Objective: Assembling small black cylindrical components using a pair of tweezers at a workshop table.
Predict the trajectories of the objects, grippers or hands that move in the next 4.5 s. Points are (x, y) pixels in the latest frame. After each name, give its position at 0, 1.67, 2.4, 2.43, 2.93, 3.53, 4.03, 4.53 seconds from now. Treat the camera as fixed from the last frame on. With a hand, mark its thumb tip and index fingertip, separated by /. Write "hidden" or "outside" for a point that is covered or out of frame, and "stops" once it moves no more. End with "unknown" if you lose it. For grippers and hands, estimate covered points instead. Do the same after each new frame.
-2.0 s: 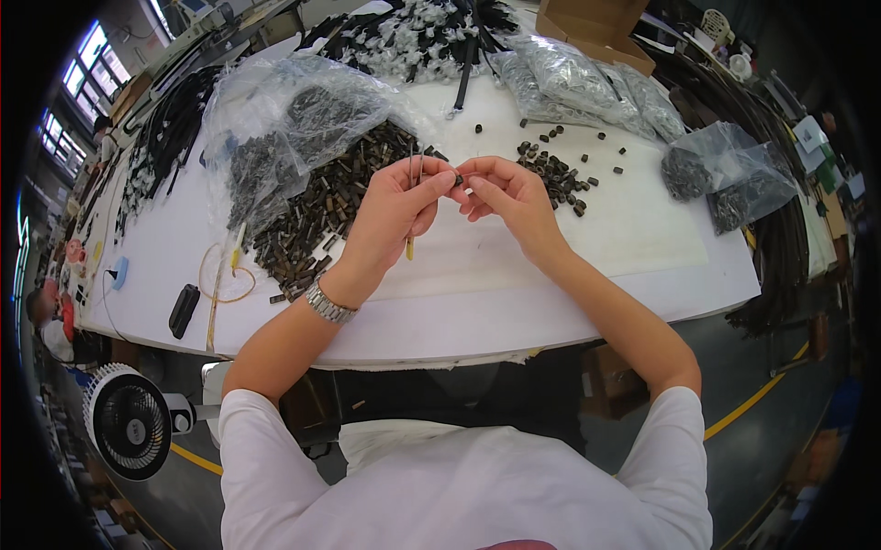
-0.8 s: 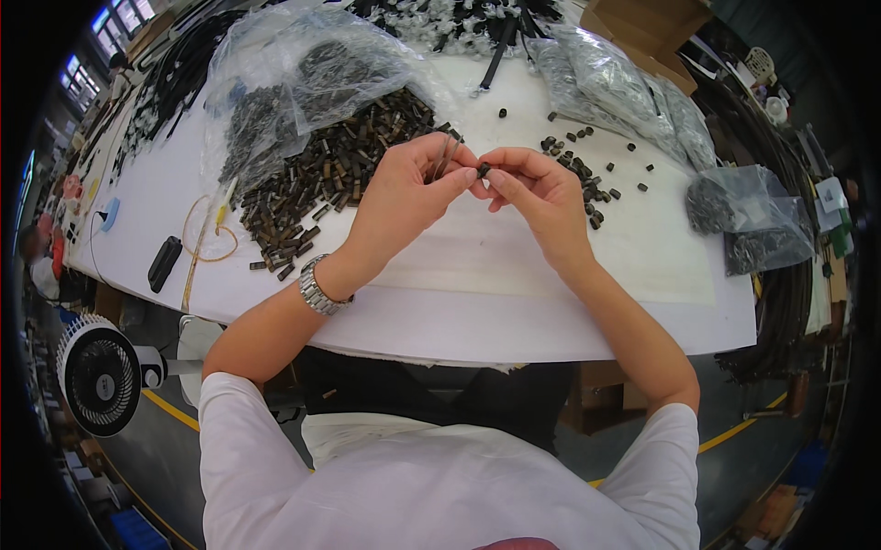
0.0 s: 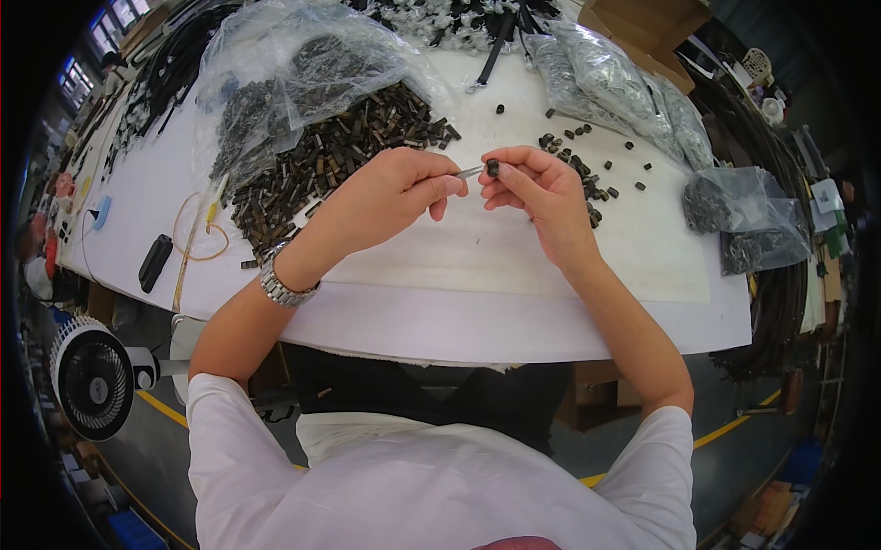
metal tweezers with yellow end: (464, 175) (456, 186) (461, 192) (462, 190) (460, 193) (460, 194) (460, 194) (415, 142)
small black cylindrical component: (493, 168) (480, 181) (470, 189) (469, 188) (476, 189) (473, 188) (471, 193) hidden
left hand: (455, 182)/(457, 197) (446, 193)/(439, 198) (451, 197)/(444, 221) (452, 197)/(445, 221) (456, 191)/(449, 228) (455, 188)/(449, 223) (456, 193)/(450, 225) (418, 149)/(415, 133)
right hand: (505, 164)/(488, 157) (491, 178)/(478, 171) (480, 192)/(467, 181) (478, 192)/(466, 179) (473, 199)/(469, 184) (471, 205)/(469, 192) (474, 201)/(469, 191) (473, 177)/(476, 169)

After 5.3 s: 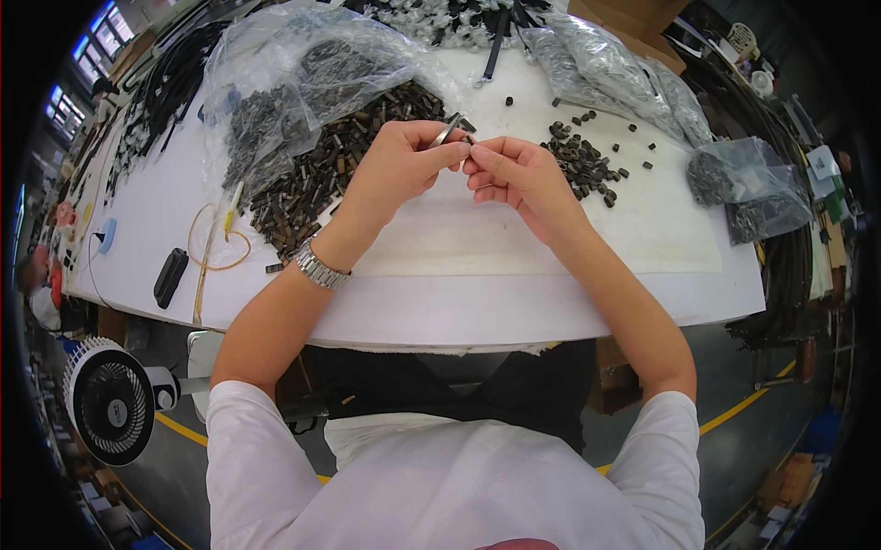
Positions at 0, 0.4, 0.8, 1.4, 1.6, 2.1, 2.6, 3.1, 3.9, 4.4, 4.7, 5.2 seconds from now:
metal tweezers with yellow end: (443, 137) (443, 135) (441, 138) (461, 163) (462, 161) (475, 174) (477, 158) (491, 153) (459, 165) (430, 142) (447, 151) (449, 159)
small black cylindrical component: (468, 142) (474, 143) (469, 150) (473, 166) hidden hidden hidden hidden (475, 166) (486, 151) (480, 153) (477, 162)
left hand: (467, 146)/(468, 147) (468, 150)/(476, 142) (463, 155)/(466, 152) (465, 164)/(454, 166) (464, 164)/(455, 163) (463, 168)/(459, 163) (480, 167)/(469, 165) (501, 188)/(491, 186) (472, 169)/(458, 169) (479, 160)/(476, 157) (472, 166)/(456, 163) (470, 169)/(453, 163)
right hand: (481, 145)/(470, 153) (488, 142)/(481, 155) (482, 149)/(473, 164) (479, 161)/(483, 169) (476, 158)/(479, 166) (479, 149)/(472, 160) (498, 157)/(495, 163) (514, 174)/(515, 176) (480, 168)/(485, 165) (499, 157)/(489, 146) (494, 159)/(483, 147) (485, 163)/(478, 159)

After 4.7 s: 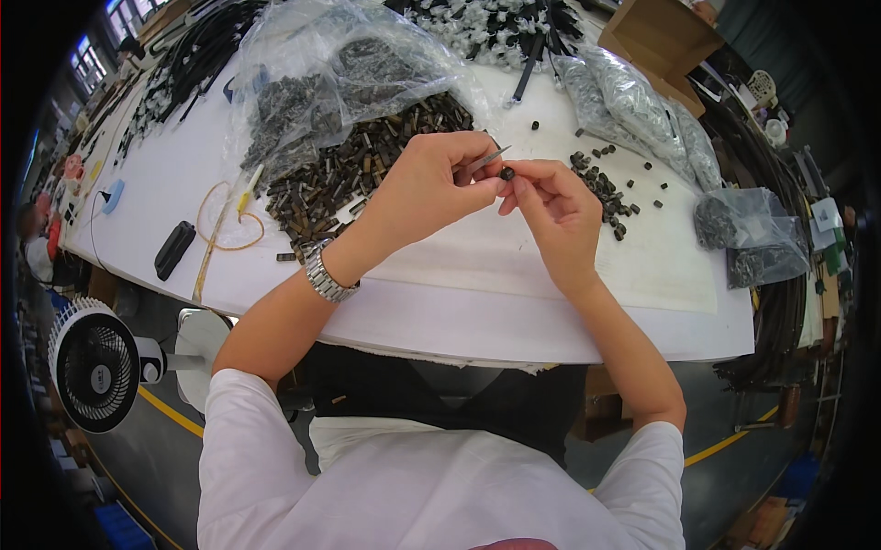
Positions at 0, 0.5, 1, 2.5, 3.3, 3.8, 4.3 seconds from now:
metal tweezers with yellow end: (475, 166) (476, 174) (479, 183) (459, 156) (498, 186) (497, 186) hidden
left hand: (497, 185)/(482, 179) (495, 187)/(479, 179) (497, 191)/(482, 174) (478, 165)/(476, 168) (490, 200)/(498, 189) (483, 198)/(491, 181) (473, 206)/(487, 186)
right hand: (518, 180)/(510, 167) (509, 183)/(502, 178) (504, 188)/(498, 185) (514, 184)/(507, 183) (509, 193)/(515, 186) stops

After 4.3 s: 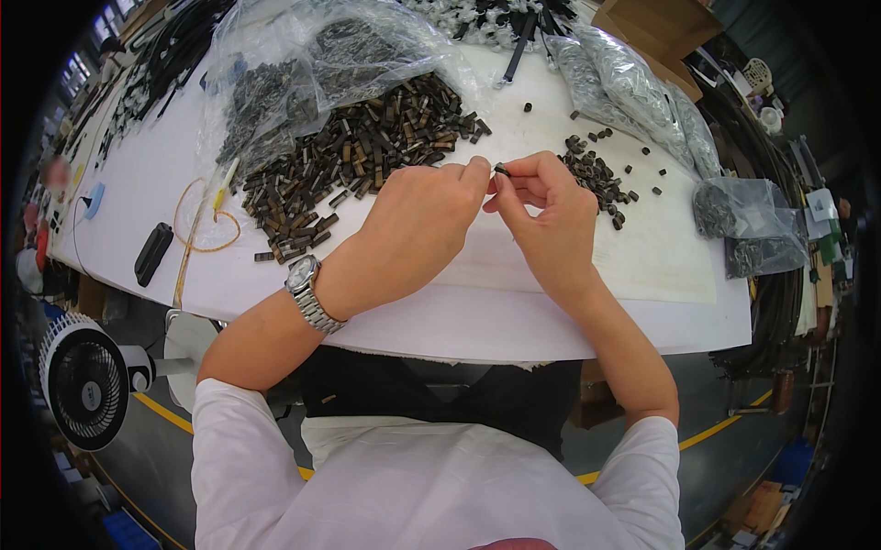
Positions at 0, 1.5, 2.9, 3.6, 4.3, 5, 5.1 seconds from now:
metal tweezers with yellow end: hidden (490, 184) (350, 164) (453, 143) (455, 158) (417, 167) (412, 168)
small black cylindrical component: hidden hidden hidden (485, 161) (478, 183) hidden hidden
left hand: (463, 195)/(478, 172) (488, 192)/(487, 215) (440, 151)/(440, 134) (475, 156)/(471, 160) (475, 179)/(472, 188) (501, 168)/(488, 164) (502, 171)/(492, 164)
right hand: (499, 179)/(508, 178) (509, 179)/(496, 161) (474, 191)/(470, 180) (498, 150)/(491, 150) (483, 164)/(480, 168) (522, 154)/(513, 156) (531, 155)/(517, 153)

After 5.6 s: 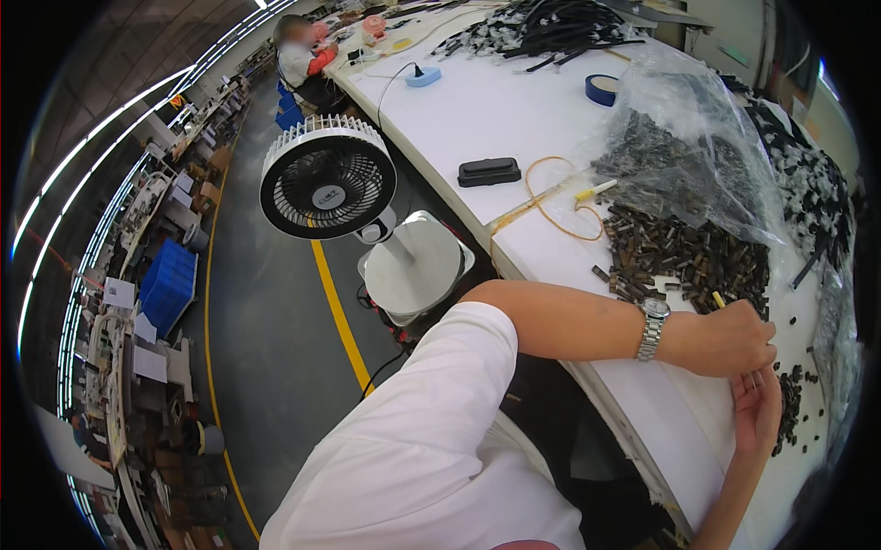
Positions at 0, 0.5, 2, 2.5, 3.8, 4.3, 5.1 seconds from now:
metal tweezers with yellow end: (719, 300) (763, 342) (751, 335) (754, 307) (748, 316) (762, 330) (754, 353)
small black cylindrical component: hidden (762, 364) (760, 349) (767, 355) (758, 356) (775, 348) (765, 353)
left hand: (743, 361)/(746, 352) (757, 353)/(753, 350) (756, 349)/(754, 342) (765, 349)/(768, 350) (758, 348)/(746, 351) (758, 331)/(753, 338) (751, 360)/(742, 370)
right hand: (769, 366)/(759, 353) (766, 363)/(763, 366) (758, 352)/(761, 349) (769, 362)/(775, 354) (765, 364)/(760, 352) (777, 357)/(774, 348) (761, 364)/(771, 358)

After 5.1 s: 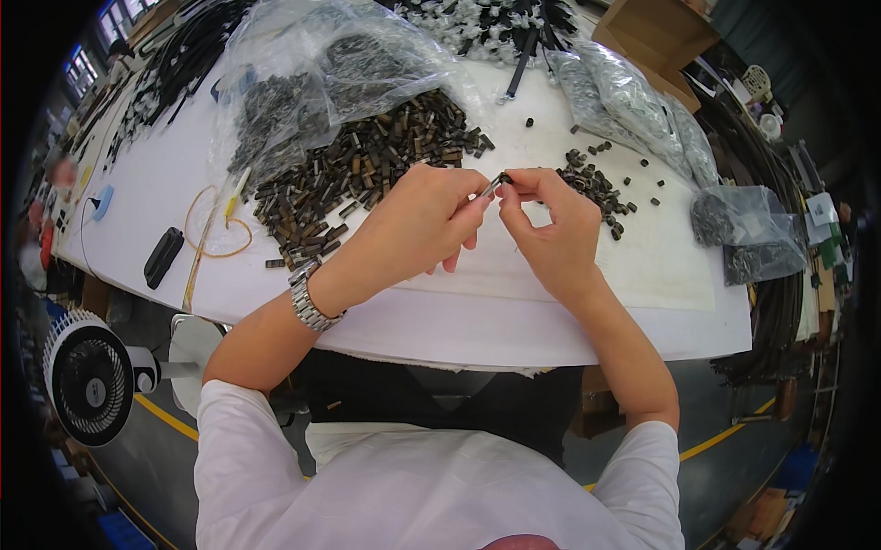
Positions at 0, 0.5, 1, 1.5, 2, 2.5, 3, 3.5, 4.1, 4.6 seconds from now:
metal tweezers with yellow end: (486, 191) (489, 185) (488, 183) (481, 195) (482, 204) (488, 181) (488, 183) (491, 185) (470, 170) (440, 193)
small black cylindrical component: (504, 179) (506, 175) (496, 180) (493, 194) (495, 202) (499, 183) (499, 181) (502, 180) (556, 159) hidden
left hand: (485, 200)/(490, 214) (482, 192)/(489, 194) (463, 192)/(466, 188) (466, 198)/(460, 198) (469, 205)/(459, 219) (485, 175)/(475, 210) (484, 183)/(471, 200) (474, 185)/(479, 181) (463, 178)/(458, 164) (430, 199)/(440, 182)
right hand: (509, 190)/(515, 177) (502, 185)/(512, 171) (506, 187)/(501, 174) (503, 197)/(493, 193) (504, 198)/(486, 195) (525, 185)/(497, 180) (503, 191)/(500, 188) (504, 191)/(501, 160) (552, 172)/(550, 158) (488, 210)/(487, 206)

